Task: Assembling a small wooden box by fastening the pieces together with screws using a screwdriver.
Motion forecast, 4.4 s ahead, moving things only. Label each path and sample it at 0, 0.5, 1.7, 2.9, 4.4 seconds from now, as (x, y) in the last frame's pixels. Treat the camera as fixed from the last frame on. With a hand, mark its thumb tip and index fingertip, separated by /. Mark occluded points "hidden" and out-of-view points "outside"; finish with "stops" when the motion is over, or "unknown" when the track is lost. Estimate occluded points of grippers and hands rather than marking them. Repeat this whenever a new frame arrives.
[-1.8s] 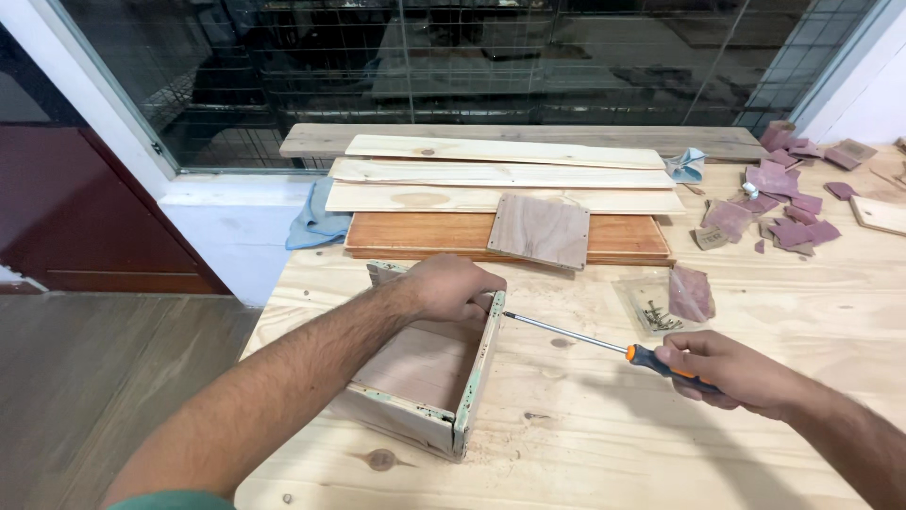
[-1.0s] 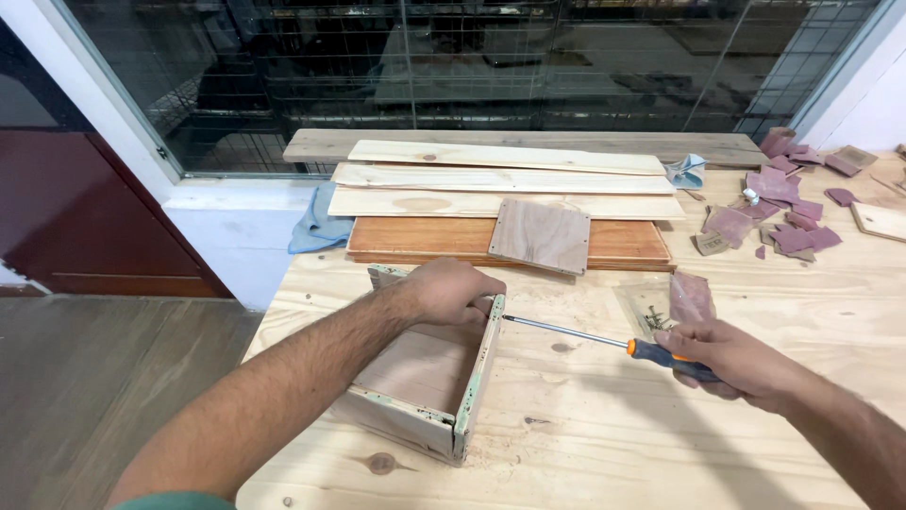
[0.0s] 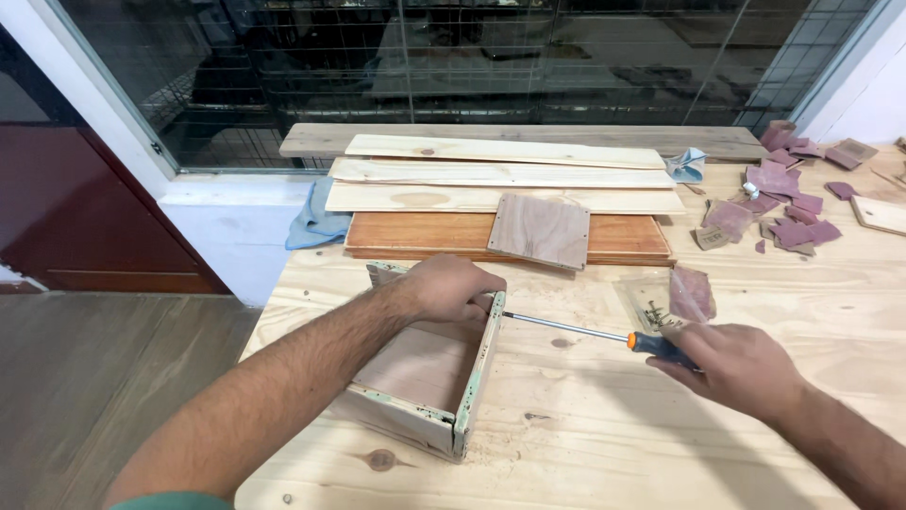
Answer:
screwdriver with blue and orange handle: (631, 340) (631, 339) (630, 345) (629, 362) (611, 351)
right hand: (658, 365)/(676, 340) (655, 358)/(672, 338) (651, 369)/(657, 340) (644, 366)/(644, 384) (654, 419)/(672, 421)

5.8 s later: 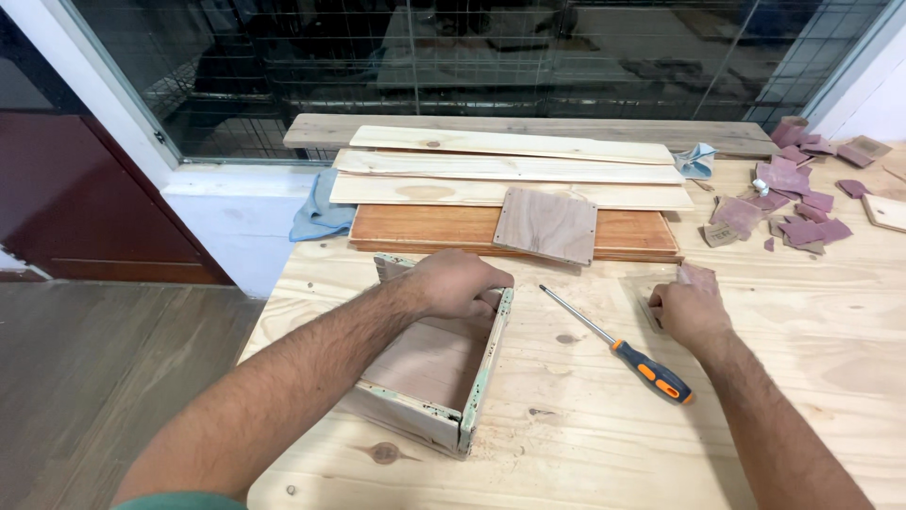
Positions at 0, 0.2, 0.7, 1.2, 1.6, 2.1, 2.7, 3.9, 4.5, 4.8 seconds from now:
screwdriver with blue and orange handle: (619, 347) (619, 347) (619, 347) (619, 347) (619, 347) (619, 347) (619, 347) (619, 347) (623, 346) (634, 375)
small metal screw: hidden hidden (659, 298) (531, 334) (513, 334) stops
left hand: (488, 313)/(497, 300) (489, 314)/(497, 301) (488, 314)/(498, 302) (490, 313)/(497, 301) (488, 312)/(497, 301) (488, 311)/(495, 299) (489, 312)/(494, 298) (487, 309)/(494, 299) (423, 303)/(420, 281) (427, 313)/(420, 301)
right hand: (660, 311)/(655, 309) (658, 311)/(651, 308) (663, 301)/(659, 295) (538, 346)/(537, 333) (519, 347)/(520, 339) (515, 343)/(514, 334) (513, 330)/(513, 342) (538, 351)/(550, 350) (655, 380)/(653, 352) (674, 404)/(663, 374)

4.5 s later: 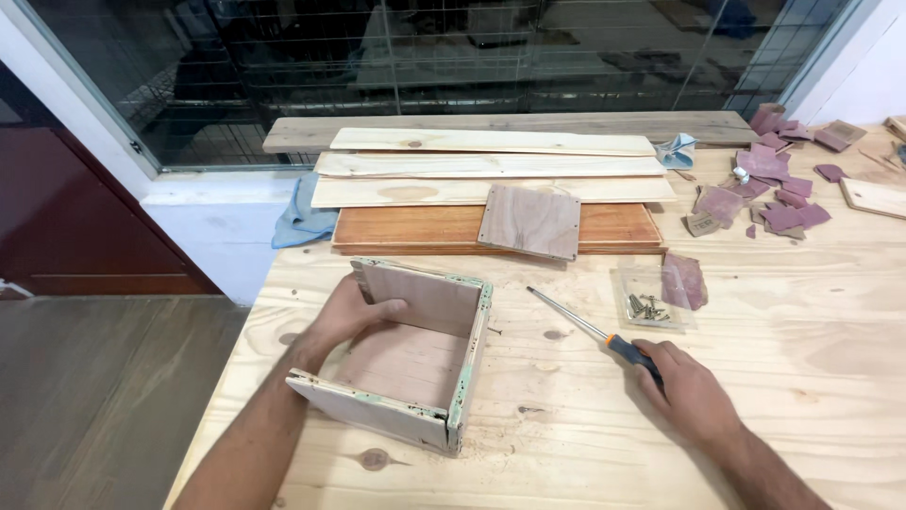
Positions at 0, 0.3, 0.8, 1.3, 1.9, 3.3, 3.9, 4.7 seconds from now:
screwdriver with blue and orange handle: (609, 340) (619, 368) stops
left hand: (405, 306)/(403, 284) (410, 316)/(403, 304) (409, 327)/(398, 314) (409, 328)/(399, 304) stops
right hand: (641, 373)/(638, 344) (659, 396)/(648, 367) (663, 396)/(648, 370) (662, 397)/(648, 370) (659, 392)/(647, 364) (649, 404)/(652, 382) (652, 397)/(648, 389) (647, 395)/(659, 396)

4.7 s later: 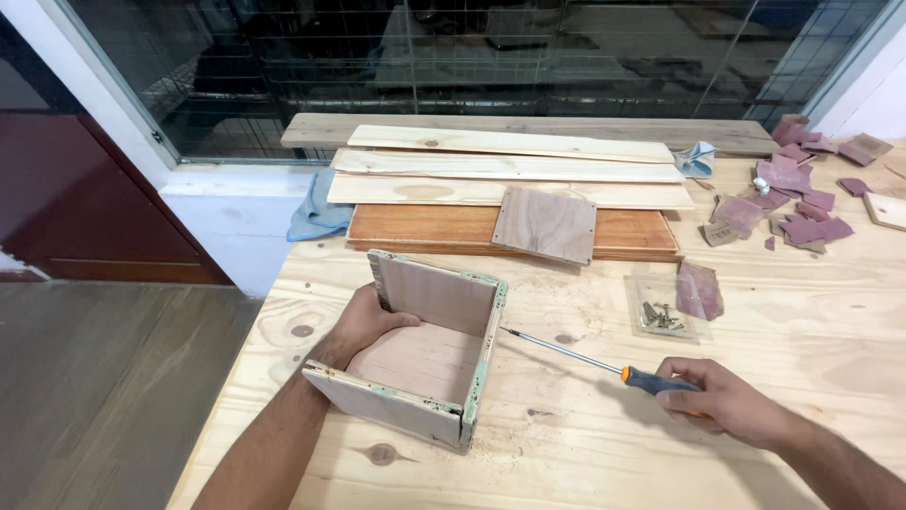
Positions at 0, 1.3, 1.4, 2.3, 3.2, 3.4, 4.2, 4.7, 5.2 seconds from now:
right hand: (658, 401)/(670, 402) (662, 398)/(671, 367) (667, 398)/(669, 372) (649, 397)/(670, 409) (649, 396)/(653, 373) (639, 402)/(640, 416) (642, 392)/(648, 415) (644, 395)/(653, 370) (641, 382)/(644, 388)

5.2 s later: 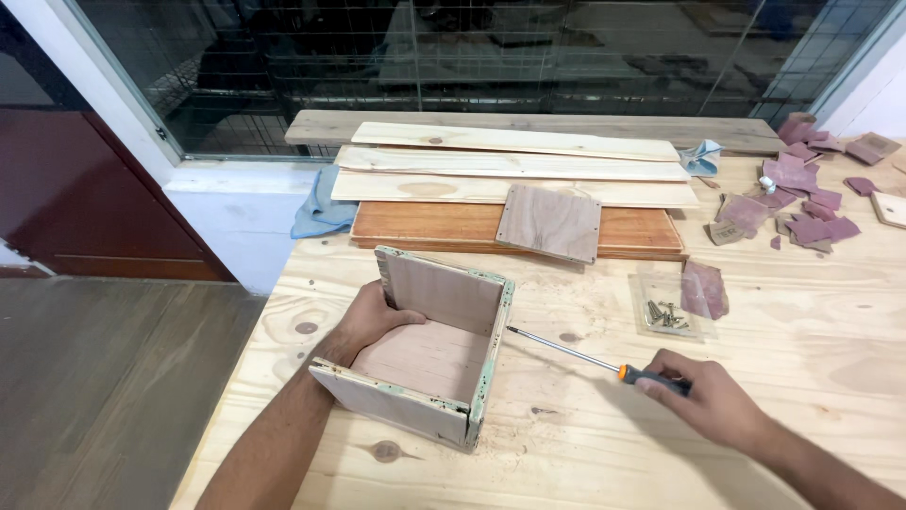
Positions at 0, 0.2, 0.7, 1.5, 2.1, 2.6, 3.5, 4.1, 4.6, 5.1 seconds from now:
right hand: (644, 384)/(647, 390) (642, 383)/(668, 376) (642, 391)/(653, 368) (642, 382)/(656, 399) (647, 379)/(650, 351) (646, 379)/(665, 357) (641, 391)/(649, 363) (642, 382)/(650, 412) (644, 379)/(648, 360) (636, 367)/(641, 403)

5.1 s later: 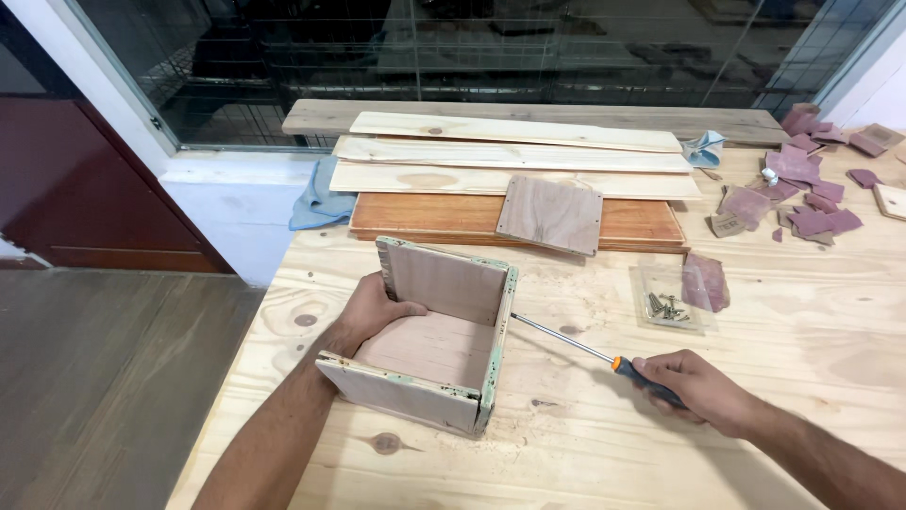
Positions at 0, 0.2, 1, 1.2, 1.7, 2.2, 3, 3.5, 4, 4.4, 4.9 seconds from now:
small plywood box: (429, 336) (430, 335) (436, 341) (458, 352) (496, 302) (485, 306) (459, 307) stops
screwdriver with blue and orange handle: (617, 363) (621, 357) (622, 342) (624, 341) (633, 342) stops
left hand: (427, 314)/(416, 289) (427, 313)/(412, 288) (510, 308)/(504, 278) (504, 317)/(511, 281) (452, 336)/(459, 305) (419, 334)/(431, 289) (531, 227)/(502, 235) (569, 230)/(524, 221) (562, 239)/(527, 229) stops
right hand: (636, 359)/(642, 395) (646, 362)/(649, 388) (641, 377)/(649, 346) (643, 371)/(649, 343) (586, 366)/(572, 302) (557, 279)/(563, 232) (536, 266)/(540, 228) (537, 274)/(545, 231) (534, 270)/(542, 232) (534, 274)/(540, 236) (664, 296)/(664, 286)

